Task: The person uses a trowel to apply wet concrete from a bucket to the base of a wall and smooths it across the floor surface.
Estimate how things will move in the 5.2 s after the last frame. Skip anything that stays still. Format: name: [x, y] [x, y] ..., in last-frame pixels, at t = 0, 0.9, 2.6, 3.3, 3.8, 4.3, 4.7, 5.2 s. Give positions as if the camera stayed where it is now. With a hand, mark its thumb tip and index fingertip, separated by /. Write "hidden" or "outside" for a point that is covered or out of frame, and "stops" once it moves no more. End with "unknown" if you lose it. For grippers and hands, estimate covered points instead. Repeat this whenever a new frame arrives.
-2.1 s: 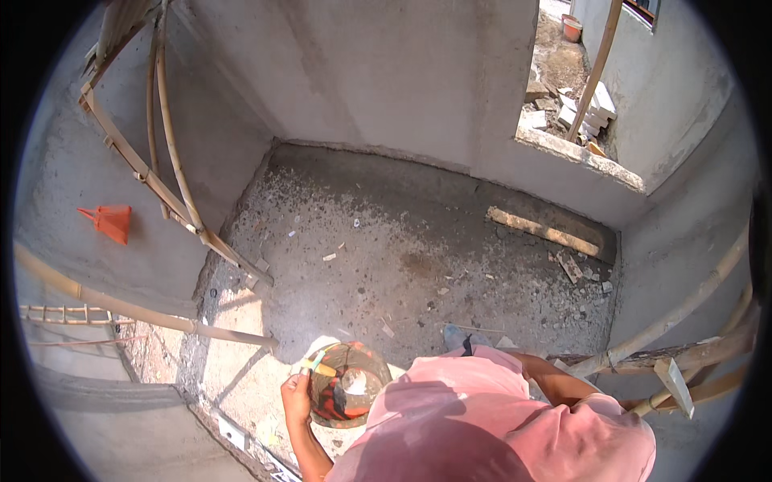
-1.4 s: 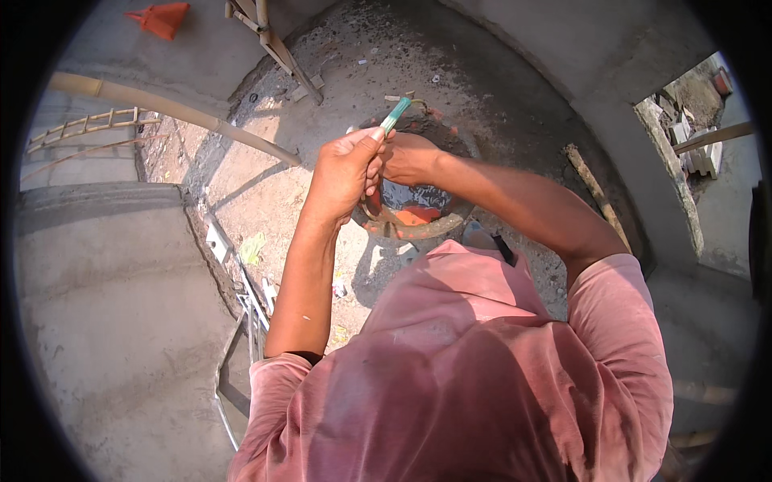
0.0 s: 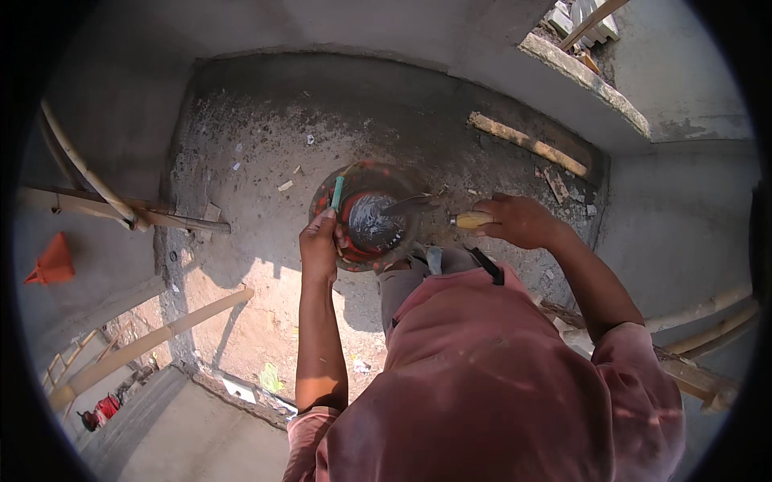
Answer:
orange bucket with yellow wire handle: [367, 217] [337, 119] [354, 113] stops
steel trowel with wooden handle: [432, 210] [432, 200] [445, 119] [451, 107] [453, 92] [448, 93] stops
left hand: [330, 210]/[341, 217] [316, 122]/[321, 124] [354, 169]/[354, 167] [350, 169]/[349, 167] [350, 166]/[348, 165] [348, 168]/[347, 167] [347, 171]/[347, 170] [343, 173]/[344, 171]
right hand: [483, 233]/[481, 210] [471, 212]/[467, 205] [448, 125]/[450, 128] [446, 103]/[448, 106] [450, 94]/[453, 96] [447, 101]/[449, 103] stops

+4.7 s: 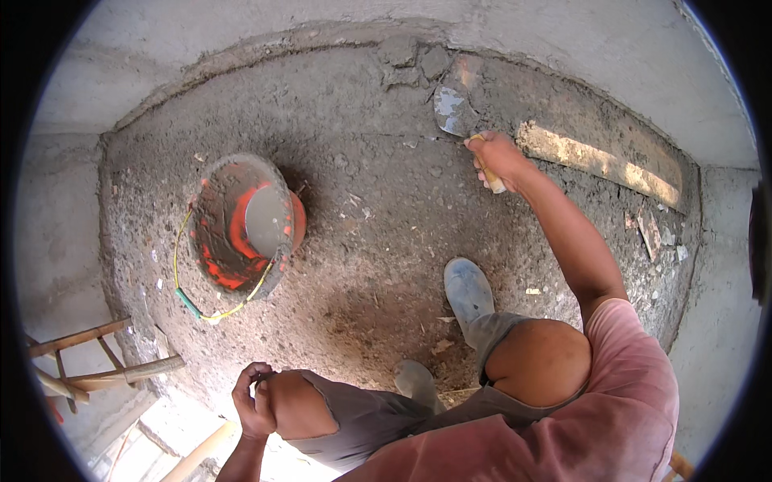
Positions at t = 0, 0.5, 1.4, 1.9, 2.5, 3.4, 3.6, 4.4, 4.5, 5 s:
steel trowel with wooden handle: [462, 129] [463, 117] [513, 116] [529, 170] [477, 128] [489, 62] [478, 64] [454, 164] [452, 157] [414, 93]
left hand: [263, 385]/[267, 371] [260, 383]/[265, 370] [260, 365]/[265, 351] [266, 359]/[272, 345] [280, 346]/[284, 328] [288, 341]/[289, 326] [272, 344]/[272, 331] [271, 352]/[270, 335] [272, 355]/[268, 337] [271, 368]/[263, 352]
right hand: [466, 142]/[472, 147] [468, 139]/[473, 142] [501, 128]/[501, 134] [520, 176]/[527, 179] [469, 150]/[479, 149] [510, 92]/[513, 80] [500, 94]/[505, 83] [464, 190]/[470, 185] [459, 179]/[464, 176] [413, 107]/[418, 113]

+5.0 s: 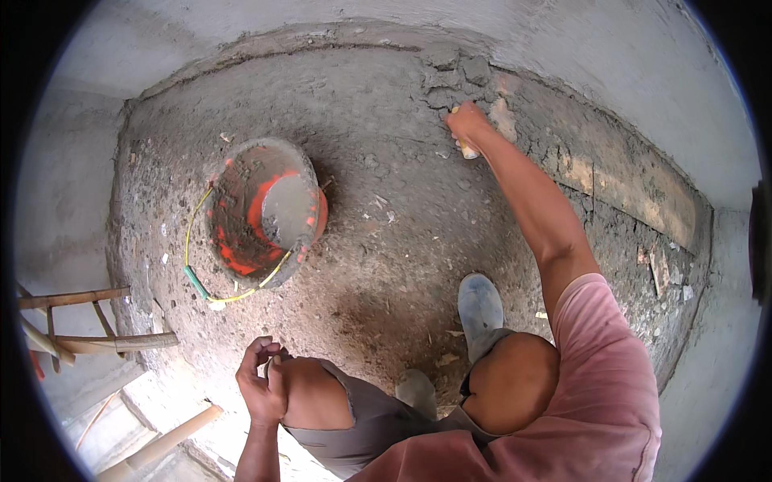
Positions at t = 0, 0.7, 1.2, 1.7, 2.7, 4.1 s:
steel trowel with wooden handle: [451, 106] [442, 89] [276, 213] [207, 121] [499, 152] [327, 128]
left hand: [278, 358]/[270, 341] [289, 307]/[266, 326] [313, 298]/[278, 324] [309, 294]/[276, 321] [310, 304]/[275, 330] [307, 307]/[274, 331]
right hand: [449, 119]/[453, 126] [457, 140]/[464, 118] [302, 229]/[313, 215] [214, 106]/[249, 70] [498, 175]/[506, 180] [361, 155]/[378, 142]

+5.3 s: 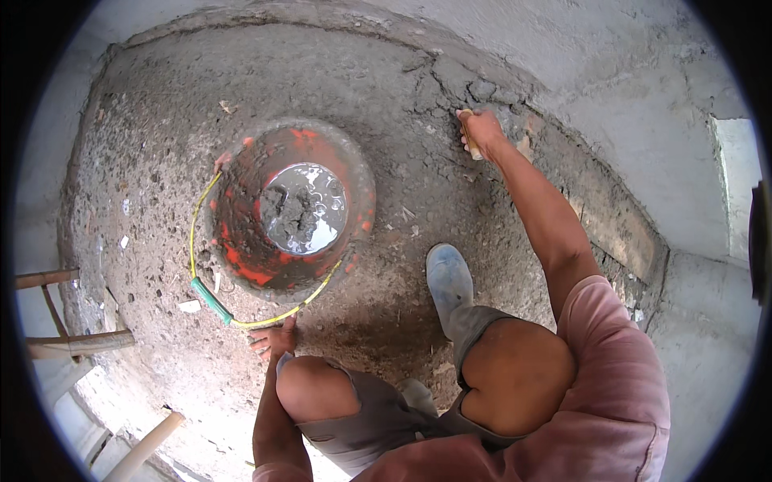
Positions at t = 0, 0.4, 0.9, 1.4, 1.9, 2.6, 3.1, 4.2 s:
steel trowel with wooden handle: [460, 111] [446, 101] [405, 111] [495, 133] [467, 100] [452, 163] [427, 112] [343, 180]
right hand: [456, 113]/[459, 122] [450, 128]/[460, 138] [444, 151]/[457, 139] [500, 141]/[509, 149] [484, 123]/[497, 127] [465, 176]/[478, 181] [419, 116]/[434, 121] [375, 194]/[388, 168]

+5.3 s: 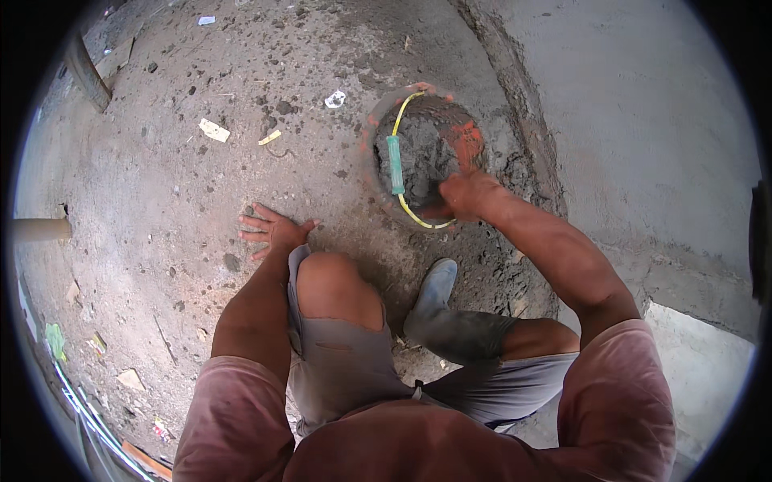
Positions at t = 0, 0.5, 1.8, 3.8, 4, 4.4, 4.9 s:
steel trowel with wooden handle: [434, 193] [444, 150] [420, 162] [517, 191] [484, 200] [514, 185] [505, 144]
left hand: [317, 220]/[251, 206] [312, 220]/[248, 207] [315, 220]/[250, 207] [274, 225]/[223, 208] [268, 225]/[215, 211] [272, 227]/[223, 209] [283, 228]/[230, 210]
right hand: [466, 198]/[464, 187] [481, 172]/[483, 160] [440, 177]/[439, 166] [518, 196]/[515, 205] [494, 214]/[496, 220] [514, 192]/[518, 198] [516, 178]/[524, 181]

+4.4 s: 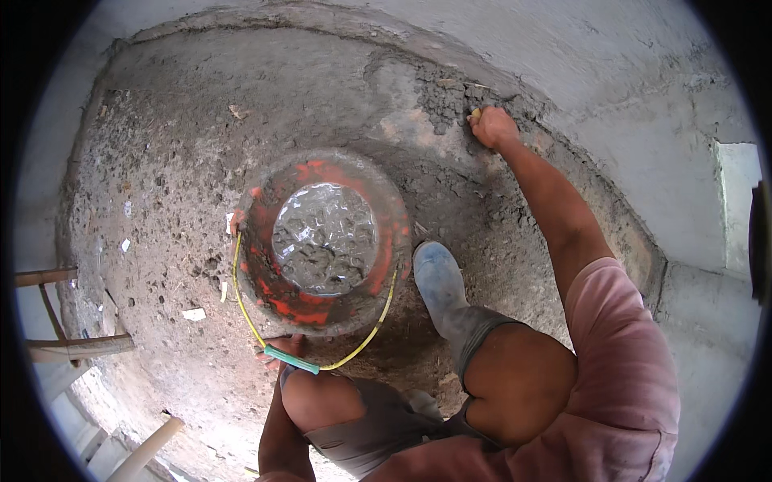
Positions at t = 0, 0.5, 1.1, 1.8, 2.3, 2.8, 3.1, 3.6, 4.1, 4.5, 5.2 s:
steel trowel with wooden handle: [468, 112] [379, 112] [464, 169] [466, 105] [483, 186] [525, 136] [469, 110] [458, 129] [377, 76] [347, 41] [427, 136]
right hand: [472, 120]/[484, 120] [428, 134]/[443, 124] [486, 176]/[492, 185] [489, 133]/[499, 124] [502, 203]/[510, 200] [535, 153]/[542, 149] [492, 141]/[501, 128] [484, 140]/[497, 139] [376, 83]/[392, 82] [391, 79]/[408, 74] [450, 142]/[462, 140]

